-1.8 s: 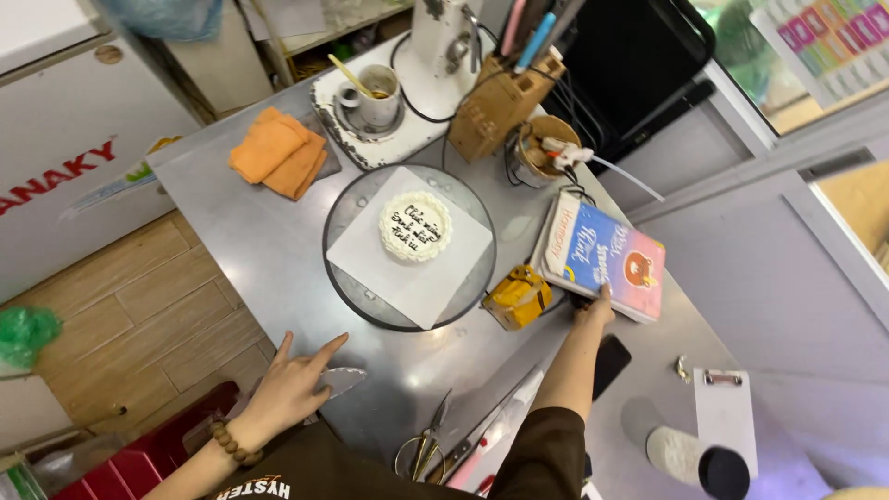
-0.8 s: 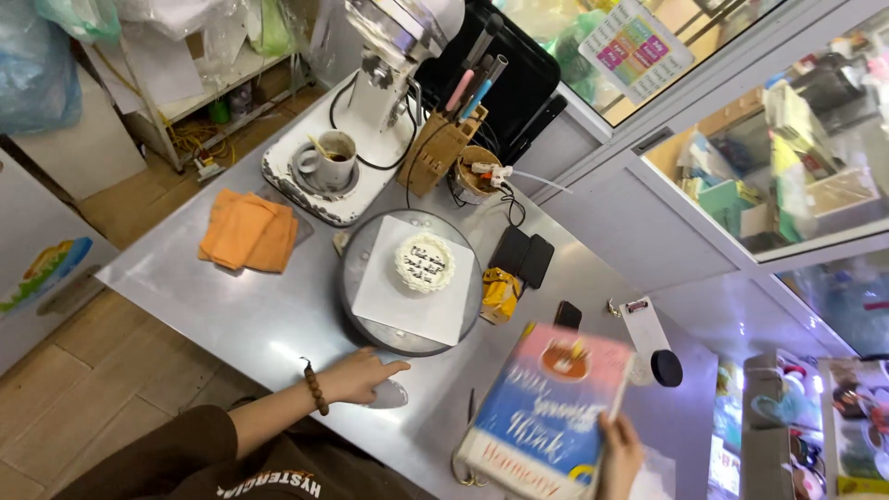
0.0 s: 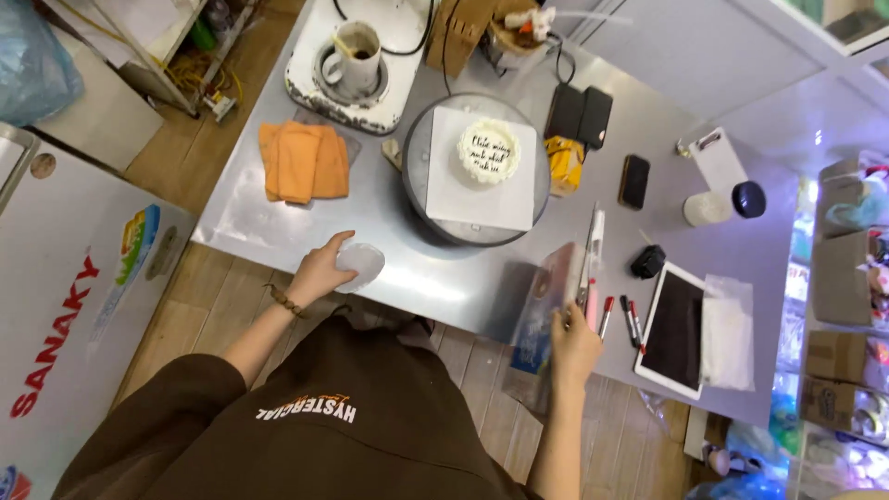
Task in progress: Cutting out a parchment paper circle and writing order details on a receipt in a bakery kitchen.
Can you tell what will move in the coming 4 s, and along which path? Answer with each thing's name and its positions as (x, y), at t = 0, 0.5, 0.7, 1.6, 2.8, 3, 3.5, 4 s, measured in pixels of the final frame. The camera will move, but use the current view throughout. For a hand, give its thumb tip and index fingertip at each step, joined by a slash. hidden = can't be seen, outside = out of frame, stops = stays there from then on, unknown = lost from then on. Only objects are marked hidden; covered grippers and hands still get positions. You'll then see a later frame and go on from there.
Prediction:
pink and blue notebook: (545, 326) (482, 309) (486, 304) (476, 309) (466, 294) (466, 299) (515, 319) (516, 321)
parchment paper circle: (360, 264) (348, 273) (343, 283) (352, 290) (354, 287) (361, 287) (369, 289) (365, 293)
turntable with white cake: (476, 169) (476, 169) (479, 166) (480, 130) stops
left hand: (357, 274)/(351, 231) (348, 283)/(342, 240) (345, 293)/(337, 249) (358, 298)/(360, 252) (354, 297)/(358, 252) (357, 297)/(363, 253) (365, 298)/(375, 257) (360, 302)/(369, 260)
right hand: (557, 312)/(567, 312) (464, 271)/(473, 264) (479, 233)/(467, 226) (427, 306)/(463, 283) (452, 312)/(457, 307) (503, 322)/(514, 336) (534, 347)/(569, 339) (490, 332)/(491, 336)

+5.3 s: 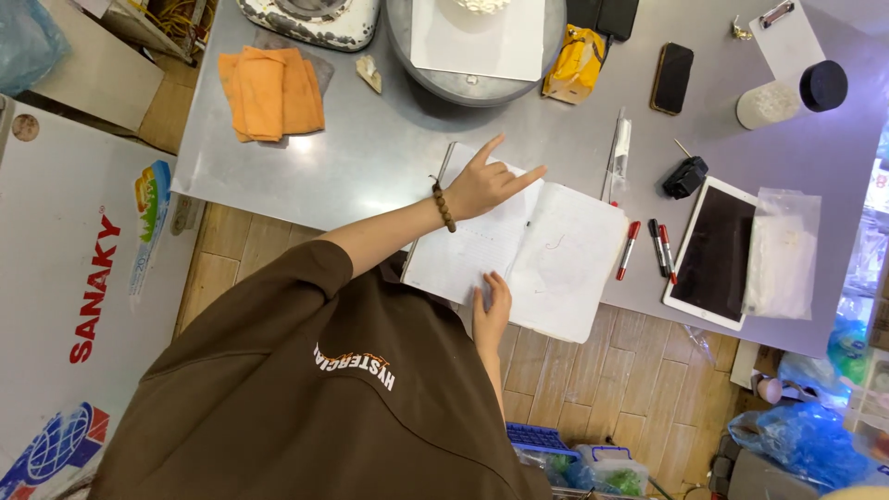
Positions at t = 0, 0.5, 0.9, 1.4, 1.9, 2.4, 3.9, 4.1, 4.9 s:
pink and blue notebook: (517, 243) (506, 241) (502, 243) (502, 243) (505, 255) (505, 257) (516, 260) (515, 258) (528, 245)
parchment paper circle: (486, 194) (470, 202) (464, 213) (464, 206) (470, 213) (491, 208) stops
left hand: (506, 176)/(543, 166) (467, 215)/(493, 195) (468, 256)/(478, 204) (469, 238)/(454, 183) (483, 235)/(486, 197) (437, 212)/(438, 168) (266, 72)/(252, 81) (388, 197)/(376, 180) (476, 227)/(452, 210)
right hand: (478, 288)/(487, 275) (474, 286)/(478, 274) (474, 288)/(476, 276) (480, 283)/(478, 275) (483, 255)/(485, 228) (475, 258)/(478, 230) (584, 284)/(591, 276) (539, 306)/(540, 323) (536, 300)/(520, 297)

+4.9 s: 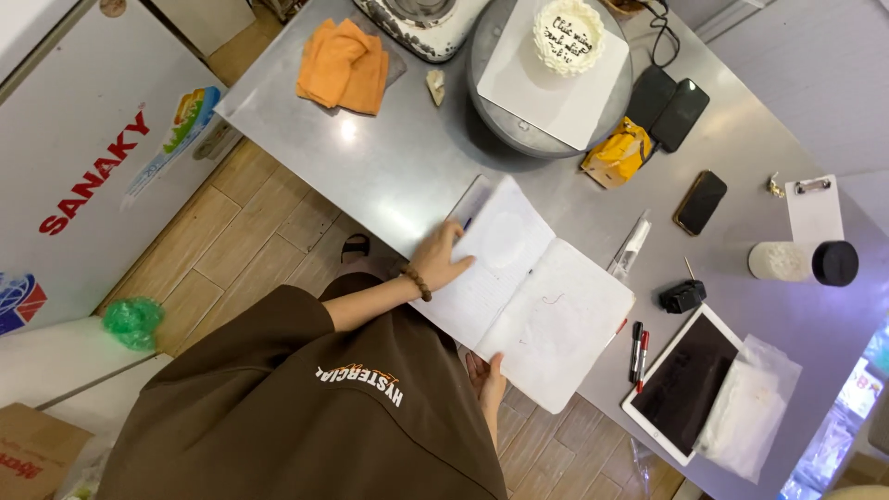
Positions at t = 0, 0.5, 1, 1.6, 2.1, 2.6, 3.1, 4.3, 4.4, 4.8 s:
parchment paper circle: (503, 242) (503, 242) (503, 242) (503, 242) (503, 242) (493, 233) (519, 255) (504, 367) (519, 383) (548, 427)
receipt pad with pink cover: hidden hidden hidden (426, 155) (425, 157) (424, 175) (429, 181) (435, 303) (447, 303) (419, 226)
blue pen: (468, 222) (457, 216) (446, 210) (370, 160) (383, 203) stops
black pen: hidden hidden hidden (384, 136) (389, 189) stops
left hand: (474, 256)/(459, 231) (515, 255)/(512, 256) (465, 266)/(481, 248) (411, 201)/(435, 157) (427, 174)/(428, 164) (423, 169)/(415, 166) (425, 148)/(437, 139) (457, 289)/(470, 283) (468, 290)/(479, 282) (453, 231)/(472, 214)
right hand: (504, 354)/(491, 347) (508, 351)/(497, 344) (504, 354)/(496, 347) (506, 356)/(495, 351) (506, 306)/(501, 308) (509, 236)/(519, 242) (544, 287)/(554, 291) (518, 404)/(525, 408) (530, 419)/(537, 422) (548, 445)/(553, 450)

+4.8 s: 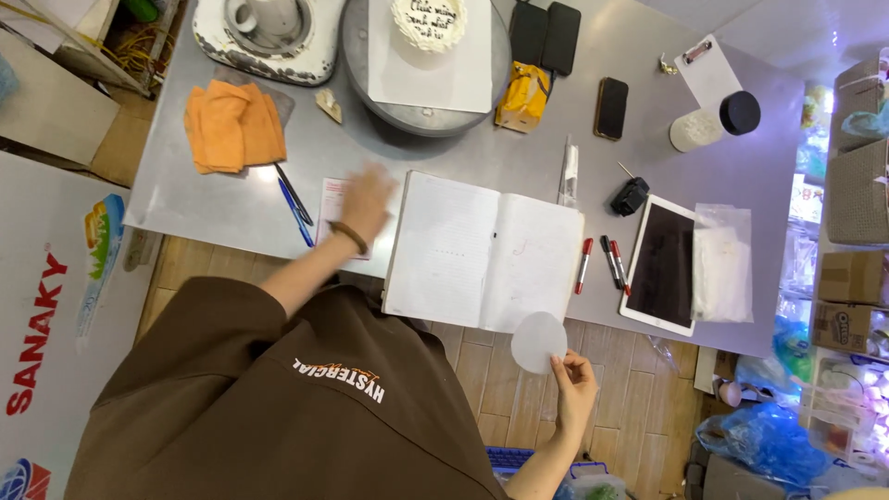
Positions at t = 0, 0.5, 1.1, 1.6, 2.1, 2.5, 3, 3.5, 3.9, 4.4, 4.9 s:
pink and blue notebook: (488, 257) (492, 249) (451, 254) (476, 241) (476, 241) (476, 241) (476, 241) (476, 241) (471, 241) (470, 247) (483, 247)
parchment paper circle: (539, 342) (595, 353) (595, 306) (430, 224) (377, 230) (367, 231) (367, 230) (364, 227) (369, 235) (359, 231) (383, 234)
receipt pad with pink cover: (344, 218) (353, 221) (353, 221) (353, 221) (353, 221) (353, 221) (353, 221) (353, 221) (353, 221) (353, 221) (385, 226)
left hand: (383, 209)/(393, 184) (505, 334)/(510, 331) (406, 320)/(386, 318) (443, 295)/(435, 280) (326, 282)/(327, 281) (341, 262)/(340, 252) (371, 260)/(358, 222) (372, 256)/(364, 220) (367, 268)/(365, 231) (341, 264)/(327, 246) (355, 245)/(350, 235)
right hand: (555, 359)/(562, 360) (607, 369)/(613, 372) (606, 310)/(613, 312) (453, 230)/(459, 228) (393, 216)/(403, 219) (387, 219)/(401, 218) (370, 239)/(363, 214) (372, 257)/(375, 229) (441, 291)/(453, 269) (424, 251)/(419, 243) (417, 235)/(407, 235)

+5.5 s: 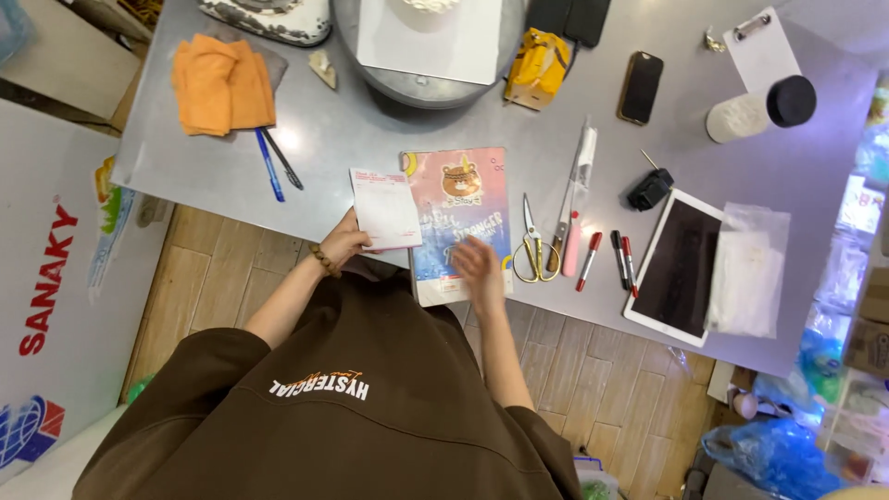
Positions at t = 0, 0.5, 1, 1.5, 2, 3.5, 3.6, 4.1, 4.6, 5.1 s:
parchment paper circle: (388, 217) (414, 212) (439, 220) stops
receipt pad with pink cover: (386, 210) (413, 204) (441, 210) stops
red marker: (588, 261) (588, 261) (570, 265) (483, 287) (504, 347) (511, 252) (498, 255) (465, 239) (459, 234) (459, 235)
left hand: (368, 240)/(371, 200) (385, 240)/(399, 184) (407, 252)/(419, 191) (445, 284)/(453, 249) (465, 328)/(455, 349) (426, 273)/(417, 256) (428, 280)/(422, 264) (437, 289)/(426, 257) stops
right hand: (491, 246)/(469, 237) (593, 283)/(593, 279) (568, 275)/(574, 280) (500, 284)/(503, 286) (474, 323)/(499, 330) (509, 223)/(514, 229) (495, 226)/(502, 239) (468, 222)/(474, 238) stops

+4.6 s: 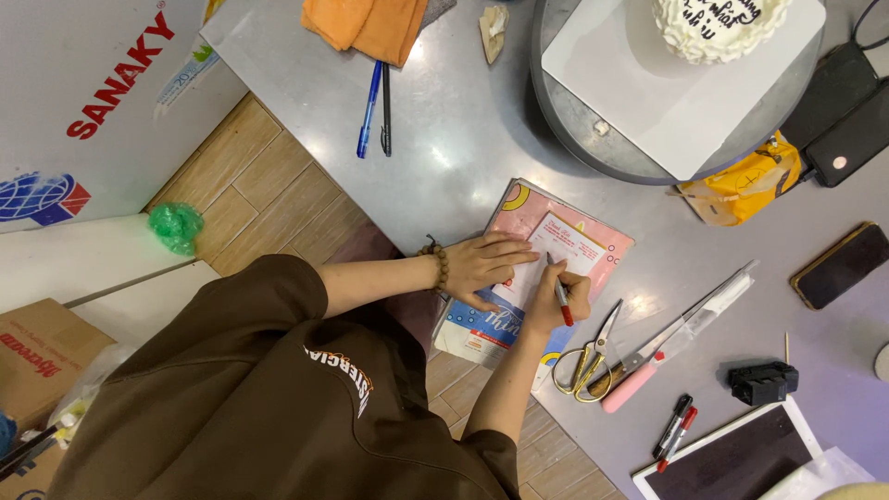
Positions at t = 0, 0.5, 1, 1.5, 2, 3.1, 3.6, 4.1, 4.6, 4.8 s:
right hand: (563, 260)/(560, 281) (561, 261)/(558, 282) (569, 262)/(564, 284) (571, 262)/(565, 283) (575, 268)/(566, 288) (573, 268)/(564, 285) (572, 270)/(563, 288) (573, 275)/(565, 290) stops

